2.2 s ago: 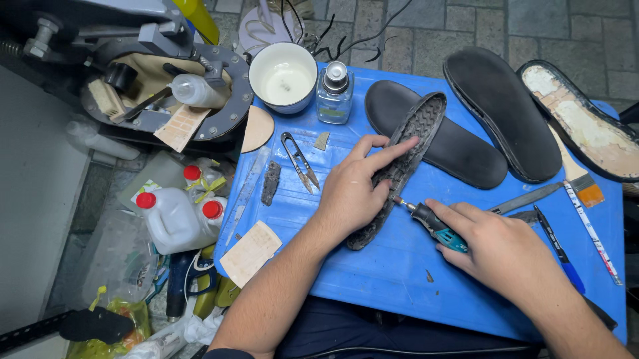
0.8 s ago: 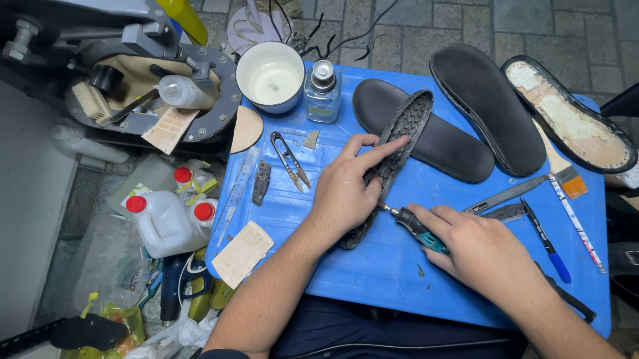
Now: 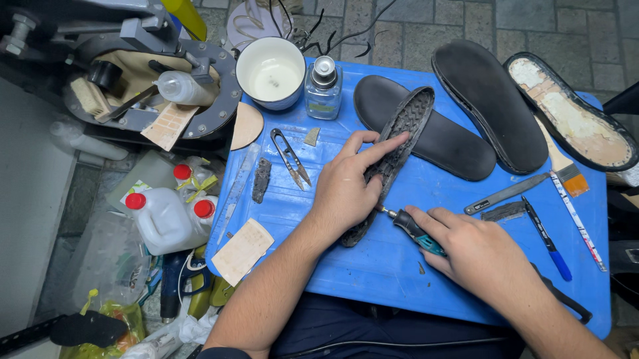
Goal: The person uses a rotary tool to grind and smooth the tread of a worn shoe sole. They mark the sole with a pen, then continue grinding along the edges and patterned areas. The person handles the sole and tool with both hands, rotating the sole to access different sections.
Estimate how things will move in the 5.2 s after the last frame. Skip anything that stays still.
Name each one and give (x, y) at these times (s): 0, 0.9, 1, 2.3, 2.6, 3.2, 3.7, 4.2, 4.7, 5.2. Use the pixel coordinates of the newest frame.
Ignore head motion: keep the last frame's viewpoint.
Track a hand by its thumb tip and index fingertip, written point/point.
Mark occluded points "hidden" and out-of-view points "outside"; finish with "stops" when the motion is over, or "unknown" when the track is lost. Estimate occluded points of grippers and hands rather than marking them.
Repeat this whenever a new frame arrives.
worn treaded shoe sole: (388, 166) (389, 165) (389, 165) (404, 175) (404, 175) (404, 175) (404, 175) (398, 170) (402, 175) (414, 158)
teal rotary tool: (448, 254) (445, 261) (445, 260) (482, 204) (482, 208) (283, 199) (302, 188) (294, 196) stops
grey and red utility knife: (506, 193) (506, 193) (506, 193) (506, 193) (506, 193) (506, 193) (514, 198) (565, 214) (490, 202) (494, 219)
left hand: (373, 179)/(404, 137) (377, 178)/(404, 132) (376, 178)/(404, 132) (477, 286)/(441, 240) (504, 290)/(453, 202) (305, 238)/(265, 201) (321, 220)/(281, 188) (370, 210)/(354, 183) (397, 184)/(357, 139) (403, 162)/(377, 115)
right hand: (427, 256)/(407, 205) (425, 264)/(403, 213) (425, 264)/(404, 211) (513, 178)/(493, 149) (512, 208)/(497, 160) (530, 194)/(527, 188) (539, 201)/(520, 179) (526, 193)/(563, 187) (466, 192)/(455, 183) (446, 199)/(456, 190)

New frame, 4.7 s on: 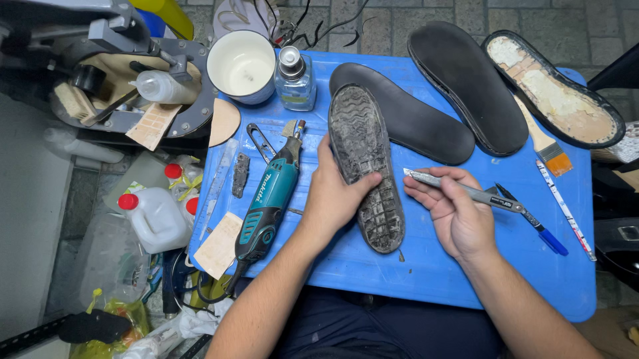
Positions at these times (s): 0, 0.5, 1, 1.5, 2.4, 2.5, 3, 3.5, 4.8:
worn treaded shoe sole: (365, 168) (378, 149) (374, 150) (378, 150) (381, 156) (381, 156) (385, 158) (386, 158) (379, 156)
grey and red utility knife: (465, 190) (469, 206) (460, 207) (458, 211) (461, 234) (461, 235) (460, 250) (459, 260) (457, 231)
left hand: (375, 175)/(334, 131) (380, 152)/(350, 106) (388, 169)/(383, 134) (390, 167)/(374, 118) (389, 170)/(375, 121) (389, 171)/(375, 121) (390, 172)/(377, 122) (391, 172)/(376, 123) (388, 169)/(370, 118)
right hand: (447, 180)/(436, 171) (428, 188)/(437, 178) (419, 190)/(418, 182) (419, 193)/(420, 186) (423, 209)/(425, 203) (424, 210)/(425, 205) (424, 219)/(427, 214) (426, 229)/(429, 224) (422, 205)/(427, 204)

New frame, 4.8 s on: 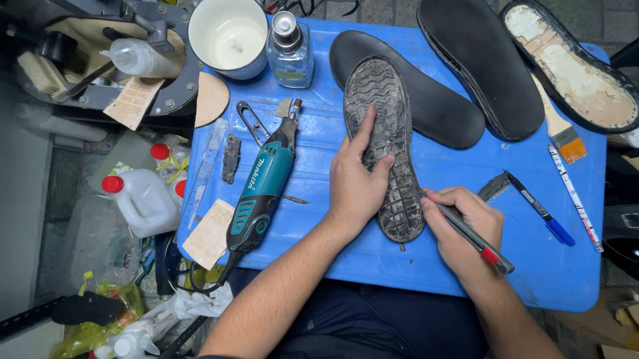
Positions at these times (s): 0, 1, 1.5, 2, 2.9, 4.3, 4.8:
grey and red utility knife: (467, 232) (480, 252) (464, 227) (458, 250) (471, 260) (496, 218) (494, 245)
left hand: (390, 159)/(372, 102) (396, 164)/(375, 106) (404, 174)/(371, 108) (401, 168)/(371, 105) stops
right hand: (425, 198)/(431, 197) (436, 215)/(442, 211) (426, 194)/(429, 188) (425, 212)/(429, 209) (432, 221)/(438, 219) (439, 208)/(438, 203) (437, 216)/(442, 209)

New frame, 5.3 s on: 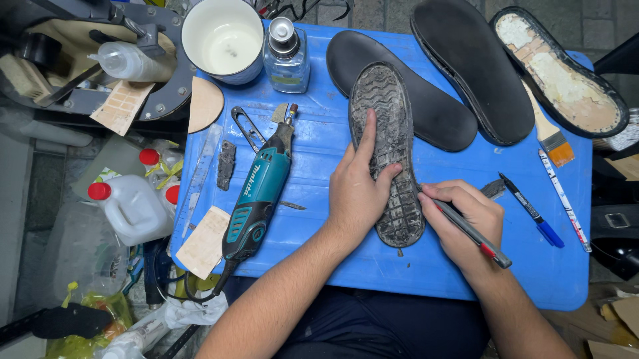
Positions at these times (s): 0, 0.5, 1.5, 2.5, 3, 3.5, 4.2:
grey and red utility knife: (466, 227) (470, 244) (491, 196) (486, 201) (470, 254) (489, 225) (453, 261)
right hand: (423, 195)/(427, 191) (427, 210)/(432, 206) (438, 191)/(436, 191) (435, 194)/(434, 193) (429, 218)/(435, 212) (436, 211)/(434, 204) (424, 217)/(433, 215)

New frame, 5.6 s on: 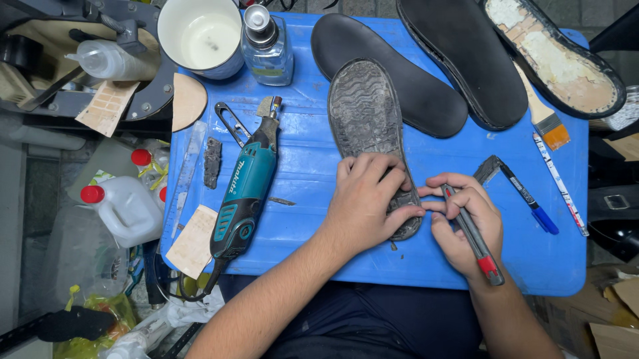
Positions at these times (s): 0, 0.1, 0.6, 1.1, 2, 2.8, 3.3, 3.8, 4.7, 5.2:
grey and red utility knife: (472, 234) (472, 233) (467, 230) (465, 231) (461, 230) (466, 233) (475, 224) (473, 231) (441, 222) (439, 225)
left hand: (421, 215)/(405, 188) (420, 215)/(403, 187) (410, 198)/(403, 187) (391, 174)/(391, 160) (415, 202)/(408, 172) (383, 143)/(377, 145) (378, 156)/(336, 135) (376, 145)/(354, 105) (401, 223)/(399, 207) (400, 214)/(395, 201)
right hand: (434, 210)/(449, 214) (434, 212)/(449, 214) (419, 212)/(447, 215) (420, 208)/(447, 216) (419, 206)/(443, 216) (423, 200)/(447, 212) (435, 194)/(452, 207) (450, 214)/(449, 186) (405, 226)/(414, 203) (406, 226)/(412, 208)

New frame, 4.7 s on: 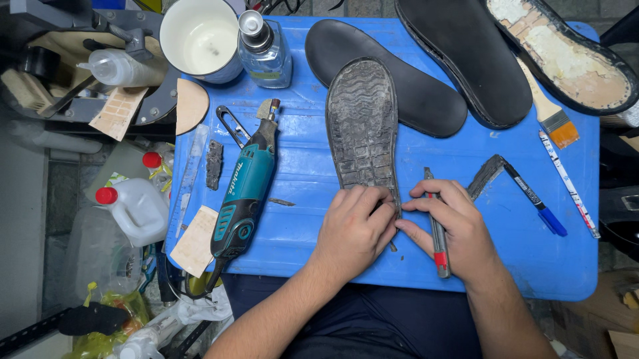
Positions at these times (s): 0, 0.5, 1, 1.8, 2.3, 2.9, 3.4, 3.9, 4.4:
worn treaded shoe sole: (364, 148) (364, 152) (360, 157) (360, 157) (357, 155) (374, 175) (360, 172) (346, 171) (352, 176)
teal rotary tool: (249, 183) (249, 183) (249, 183) (416, 189) (487, 147) (433, 158) (440, 158) (466, 151) (440, 164)
grey and red utility knife: (436, 223) (434, 226) (477, 202) (501, 160) stops
black marker with blue cap: (535, 198) (535, 198) (543, 210) (536, 197) stops
left hand: (395, 224)/(393, 208) (395, 216)/(390, 203) (303, 199)/(270, 177) (435, 237)/(405, 176) (401, 168)/(381, 154) (400, 164)/(399, 138) (397, 158)/(391, 131) (444, 245)/(430, 176) (358, 170)/(304, 125)
right hand: (400, 227)/(408, 204) (401, 228)/(407, 209) (471, 198)/(461, 188) (446, 167)/(392, 147) (519, 115)/(488, 97) (417, 151)/(425, 112) (431, 144)/(442, 118) (487, 122)/(457, 108) (440, 141)/(436, 112)

